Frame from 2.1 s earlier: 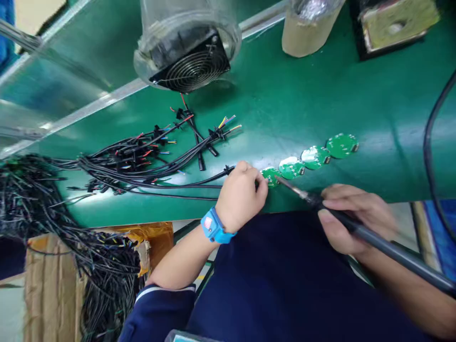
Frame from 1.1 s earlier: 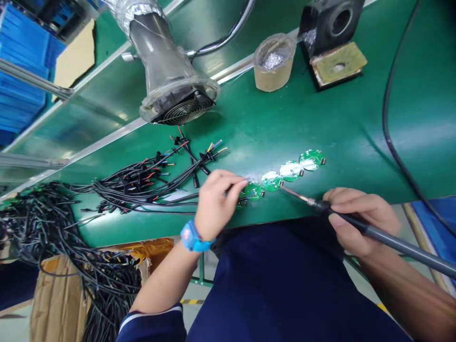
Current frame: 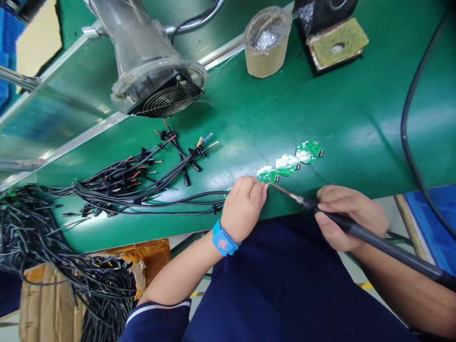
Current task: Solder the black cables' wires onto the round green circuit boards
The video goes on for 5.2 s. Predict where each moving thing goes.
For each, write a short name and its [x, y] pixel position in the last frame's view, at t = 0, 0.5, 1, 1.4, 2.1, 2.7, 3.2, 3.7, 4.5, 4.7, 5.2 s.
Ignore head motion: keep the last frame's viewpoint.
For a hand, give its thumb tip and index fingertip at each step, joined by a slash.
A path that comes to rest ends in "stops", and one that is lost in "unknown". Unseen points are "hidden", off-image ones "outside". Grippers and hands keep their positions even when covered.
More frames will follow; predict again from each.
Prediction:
soldering iron: [351, 228] [350, 226] [340, 230] [343, 236] [339, 223] [376, 207] [391, 210] [414, 216] [390, 214] [385, 213] [383, 209]
long black cable: [153, 189] [153, 189] [153, 189] [153, 189] [153, 189] [153, 189] [136, 185] [157, 166] [186, 180] [189, 180] [193, 179]
left hand: [269, 190]/[265, 190] [268, 189]/[263, 191] [268, 184]/[263, 191] [266, 183]/[263, 190] [263, 181]/[263, 184] [265, 180]/[260, 186] [198, 148]/[198, 144] [204, 165]/[220, 155] [287, 173]/[286, 177] stops
right hand: [317, 215]/[323, 211] [312, 210]/[318, 208] [306, 213]/[311, 210] [308, 218]/[313, 219] [304, 206]/[305, 203] [352, 198]/[359, 198] [360, 193]/[364, 192] [370, 193]/[373, 189] [347, 198]/[356, 196] [344, 199]/[351, 195] [343, 196]/[350, 191]

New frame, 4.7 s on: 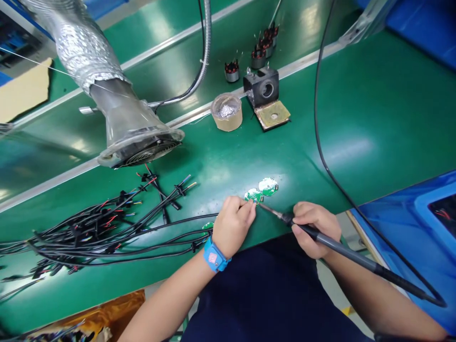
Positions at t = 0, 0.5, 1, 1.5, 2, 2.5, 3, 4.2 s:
soldering iron: [318, 237] [317, 234] [317, 234] [311, 233] [325, 227] [345, 223] [341, 222] [342, 219]
long black cable: [167, 223] [171, 222] [172, 222] [172, 221] [191, 219] stops
long black cable: [130, 231] [130, 231] [130, 231] [130, 231] [129, 228] [124, 228] [195, 213] [197, 212]
left hand: [253, 207]/[253, 208] [254, 206]/[253, 210] [253, 204]/[252, 207] [250, 202]/[250, 206] [212, 189]/[208, 186] [203, 178]/[204, 177] [269, 193]/[269, 199] [267, 192]/[268, 201]
right hand: [295, 227]/[295, 224] [294, 224]/[294, 221] [292, 224]/[292, 220] [288, 223]/[289, 217] [302, 219]/[311, 219] [315, 217]/[324, 213] [312, 214]/[318, 211] [312, 210]/[317, 205]

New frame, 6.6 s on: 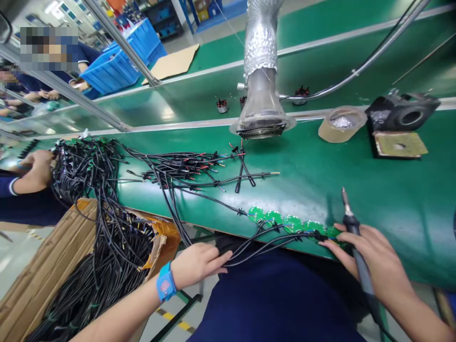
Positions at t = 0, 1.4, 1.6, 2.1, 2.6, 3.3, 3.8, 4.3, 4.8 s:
soldering iron: [360, 261] hidden [371, 267] [341, 241] [325, 232] [329, 226] [326, 225] [369, 235] [386, 239]
long black cable: [214, 260] [215, 250] hidden hidden hidden hidden hidden hidden hidden
long black cable: [229, 264] [234, 254] hidden hidden hidden hidden hidden hidden hidden
long black cable: [237, 262] [244, 254] hidden hidden hidden hidden hidden hidden hidden
short black cable with red wire: hidden [231, 171] [237, 187] [230, 201] [230, 200] [230, 201] [230, 202] [234, 199] [242, 195]
short black cable with red wire: [242, 169] [272, 188] [271, 191] [271, 191] [271, 191] [271, 191] [271, 191] [271, 191] [280, 187]
short black cable with red wire: [246, 169] [266, 193] [262, 190] stops
left hand: [222, 267]/[230, 255] [260, 185]/[273, 179] [261, 204]/[270, 195] [261, 211]/[258, 216] [262, 211]/[260, 214] [262, 213]/[259, 214] [261, 215]/[261, 217] [261, 214]/[257, 217] [295, 184]/[290, 189]

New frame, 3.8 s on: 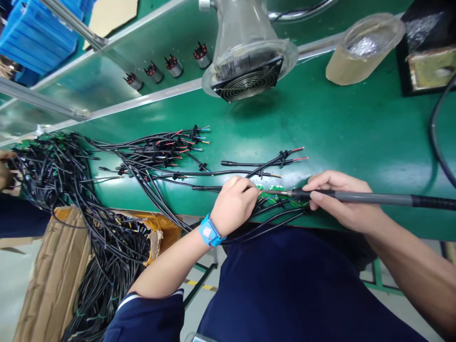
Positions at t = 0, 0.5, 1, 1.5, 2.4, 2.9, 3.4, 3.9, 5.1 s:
soldering iron: [342, 197] [404, 203] [431, 206] [399, 200] [380, 197] [386, 195] [373, 198] [373, 200] [421, 193]
short black cable with red wire: [217, 189] [218, 185] [223, 182] stops
short black cable with red wire: [269, 163] [269, 163] [280, 157] [238, 186] [231, 192] [231, 191] [230, 191] [231, 191] hidden
short black cable with red wire: [258, 164] [258, 164] [258, 164] [258, 164] [258, 164] [258, 164] [258, 164] [258, 164] [252, 173]
left hand: [259, 195]/[260, 196] [260, 194]/[256, 197] [297, 150]/[292, 157] [280, 178]/[281, 183] [280, 189]/[277, 193] [280, 189]/[276, 194] [280, 194]/[278, 195] [281, 193]/[278, 196] [309, 184]/[308, 185]
right hand: [309, 194]/[304, 191] [361, 189]/[376, 184] [383, 183]/[396, 180] [352, 188]/[353, 189] [335, 190]/[334, 191] [347, 186]/[345, 188] [336, 193]/[337, 193] [336, 196]/[335, 194] [375, 185]/[380, 187]

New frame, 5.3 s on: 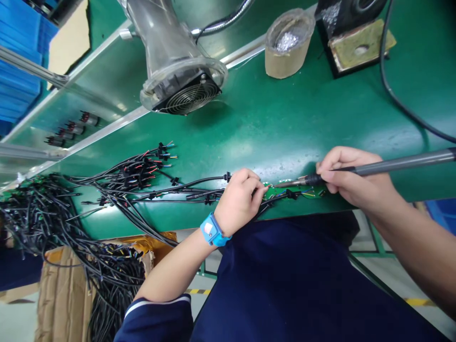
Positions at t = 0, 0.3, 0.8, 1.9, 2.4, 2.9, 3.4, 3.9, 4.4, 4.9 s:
soldering iron: [355, 171] [352, 174] [355, 173] hidden hidden hidden [420, 179] outside [431, 191] [406, 191]
short black cable with red wire: [224, 178] [223, 177] [224, 178] [225, 177] [231, 177] [230, 190] hidden hidden hidden hidden
short black cable with red wire: hidden hidden hidden hidden hidden [137, 165] [213, 163] [246, 168] [239, 192] [236, 191]
short black cable with red wire: hidden hidden hidden hidden hidden [147, 159] [223, 159] [249, 153] [241, 168] [241, 168]
left hand: [266, 189]/[265, 192] [267, 188]/[265, 192] [267, 187]/[265, 191] [269, 190]/[268, 194] [271, 195]/[267, 193] [140, 167]/[146, 159] [197, 156]/[212, 142] [295, 159]/[301, 143] [294, 185]/[296, 182] [291, 184]/[291, 190]

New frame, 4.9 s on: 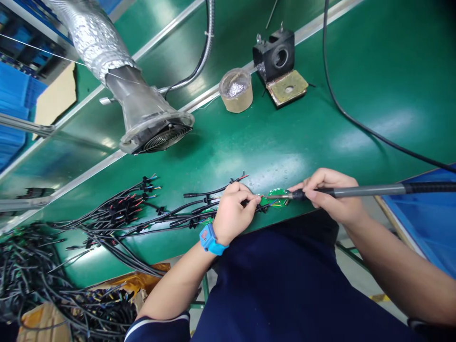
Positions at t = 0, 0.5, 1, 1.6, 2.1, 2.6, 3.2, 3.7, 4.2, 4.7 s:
soldering iron: [336, 193] [332, 192] [330, 192] [341, 198] [335, 201] [335, 202] [336, 204] [335, 206] [359, 201] [385, 191]

